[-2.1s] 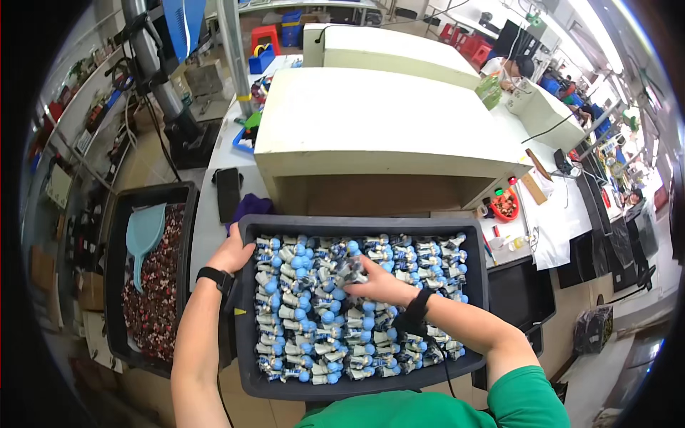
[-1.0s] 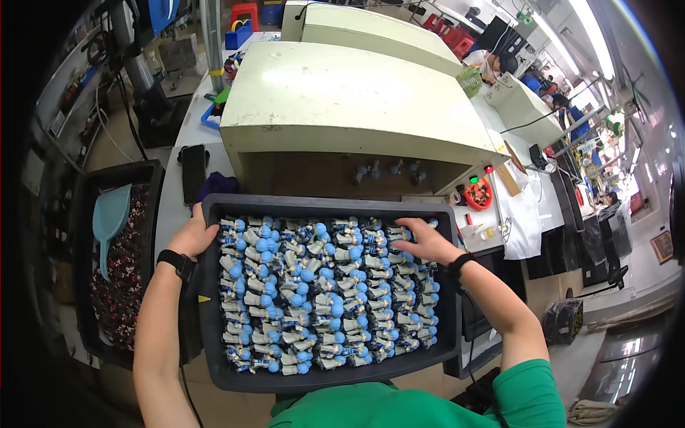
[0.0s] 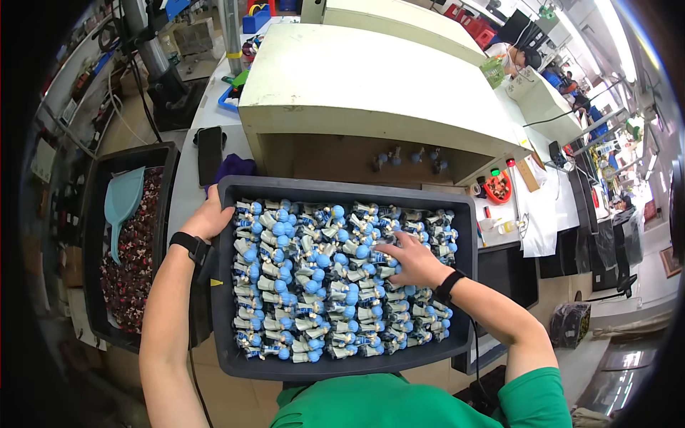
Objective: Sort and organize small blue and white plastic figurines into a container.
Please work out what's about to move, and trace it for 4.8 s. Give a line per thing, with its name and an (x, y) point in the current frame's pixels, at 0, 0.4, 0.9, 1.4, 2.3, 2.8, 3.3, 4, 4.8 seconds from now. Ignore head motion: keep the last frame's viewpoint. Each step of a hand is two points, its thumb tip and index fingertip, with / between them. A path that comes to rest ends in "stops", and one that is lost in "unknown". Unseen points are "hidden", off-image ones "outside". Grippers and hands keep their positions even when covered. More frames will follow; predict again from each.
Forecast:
handful of blue and white figurines: (387, 257) (384, 258) (412, 226) (433, 170) hidden hidden hidden hidden hidden
right hand: (396, 276)/(378, 247) (395, 278)/(379, 251) (409, 246)/(407, 220) (430, 167)/(431, 160) (347, 257)/(349, 215) (338, 279)/(341, 241) (334, 311)/(327, 267) (355, 326)/(328, 281) (344, 319)/(329, 294)

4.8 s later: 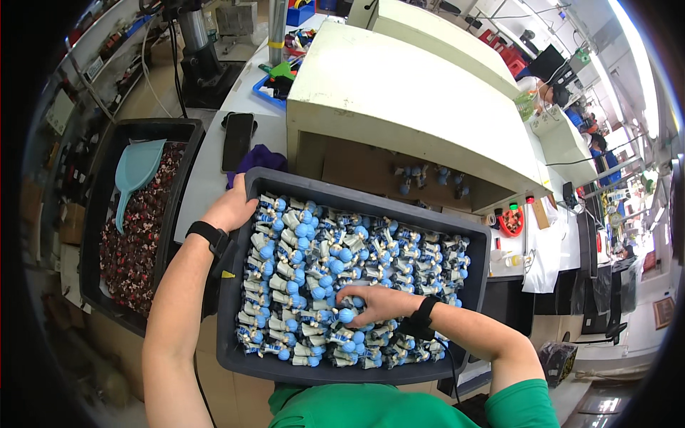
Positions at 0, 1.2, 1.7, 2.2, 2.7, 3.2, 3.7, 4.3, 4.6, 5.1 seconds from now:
right hand: (350, 328)/(338, 302) (390, 241)/(390, 227) (338, 287)/(328, 239) (330, 295)/(315, 249) (332, 297)/(311, 267) (331, 303)/(306, 283) (328, 283)/(318, 271) (416, 172)/(412, 166) (381, 246)/(381, 219) (367, 274)/(367, 243)

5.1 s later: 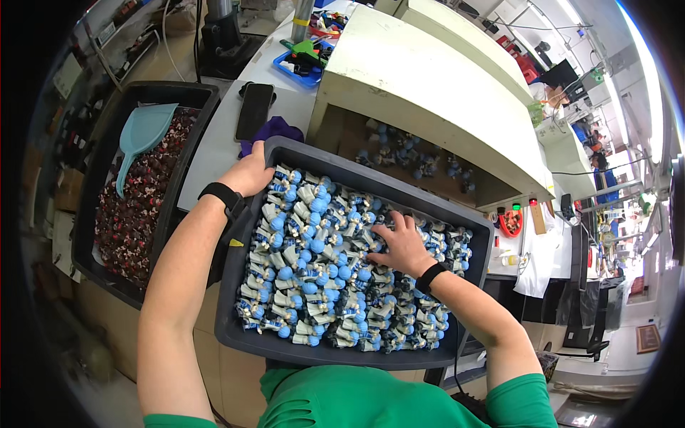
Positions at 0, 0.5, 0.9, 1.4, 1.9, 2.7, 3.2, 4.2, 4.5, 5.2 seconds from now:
handful of blue and white figurines: hidden hidden (318, 290) (317, 290) (322, 303) (434, 218) (471, 199) hidden hidden hidden
right hand: (373, 256)/(377, 226) (348, 284)/(346, 251) (326, 317)/(306, 266) (322, 318)/(308, 275) (341, 322)/(307, 290) (447, 213)/(434, 198) (491, 190)/(473, 189) (373, 301)/(380, 270) (357, 312)/(362, 274) (340, 322)/(330, 280)

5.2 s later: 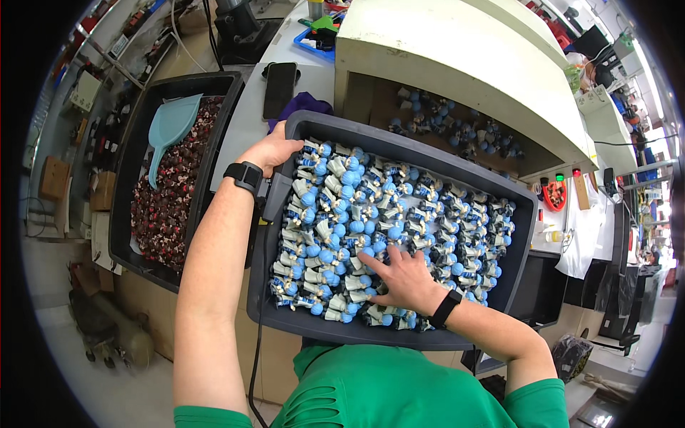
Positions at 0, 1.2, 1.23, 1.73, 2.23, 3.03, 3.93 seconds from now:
handful of blue and white figurines: hidden hidden hidden (383, 287) (398, 266) (423, 125) hidden
right hand: (375, 299)/(365, 255) (373, 300)/(363, 258) (375, 300)/(363, 259) (391, 301)/(370, 268) (398, 285)/(387, 248) (430, 106)/(425, 111) (312, 203)/(310, 165)

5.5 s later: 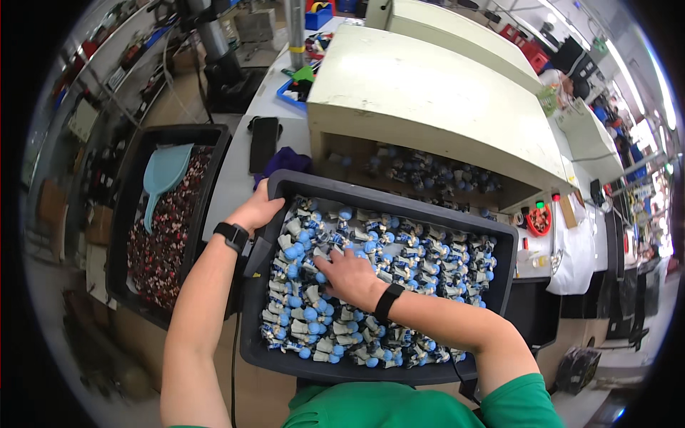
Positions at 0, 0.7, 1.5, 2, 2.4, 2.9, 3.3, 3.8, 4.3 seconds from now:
dark gray tray of figurines: (377, 286) (373, 283) (372, 282) (384, 284) (388, 291) (389, 288) (388, 292) (383, 295) (390, 290)
handful of blue and white figurines: (327, 272) (363, 248) (481, 195) hidden hidden hidden hidden hidden hidden
left hand: (284, 199)/(278, 180) (290, 199)/(284, 178) (284, 202)/(280, 183) (286, 204)/(284, 182) (281, 203)/(279, 181) (254, 297)/(251, 278) (263, 309)/(250, 280) (261, 320)/(245, 294) (248, 318)/(234, 293)
right hand: (333, 287)/(320, 262) (359, 241)/(351, 232) (493, 179)/(479, 183) (479, 200)/(475, 197) (514, 280)/(529, 268) (481, 334)/(484, 330) (489, 332)/(491, 327) (491, 322)/(493, 318) (478, 323)/(484, 319)

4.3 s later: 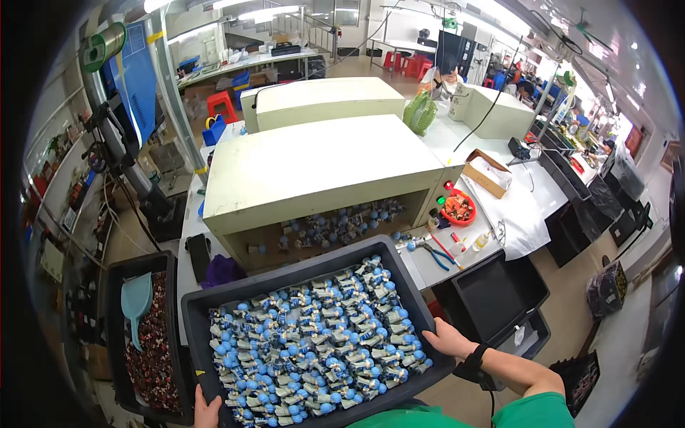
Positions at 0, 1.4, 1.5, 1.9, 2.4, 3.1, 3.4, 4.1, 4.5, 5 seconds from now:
handful of blue and white figurines: hidden hidden hidden hidden hidden (344, 366) (346, 367) (358, 316) (404, 232) hidden
left hand: (218, 395)/(203, 381) (247, 297)/(246, 281) (249, 296)/(249, 280) (244, 299)/(243, 280) (244, 298)/(244, 280) (243, 296)/(242, 280) (247, 299)/(245, 283) (242, 295)/(241, 281) (241, 300)/(240, 287) (238, 300)/(237, 287)
right hand: (423, 333)/(431, 327) (367, 350)/(352, 322) (358, 356)/(338, 327) (356, 371)/(328, 341) (357, 384)/(321, 353) (363, 384)/(327, 358) (365, 383)/(328, 363) (360, 339)/(344, 300) (408, 210)/(404, 214) (403, 226)/(402, 220)

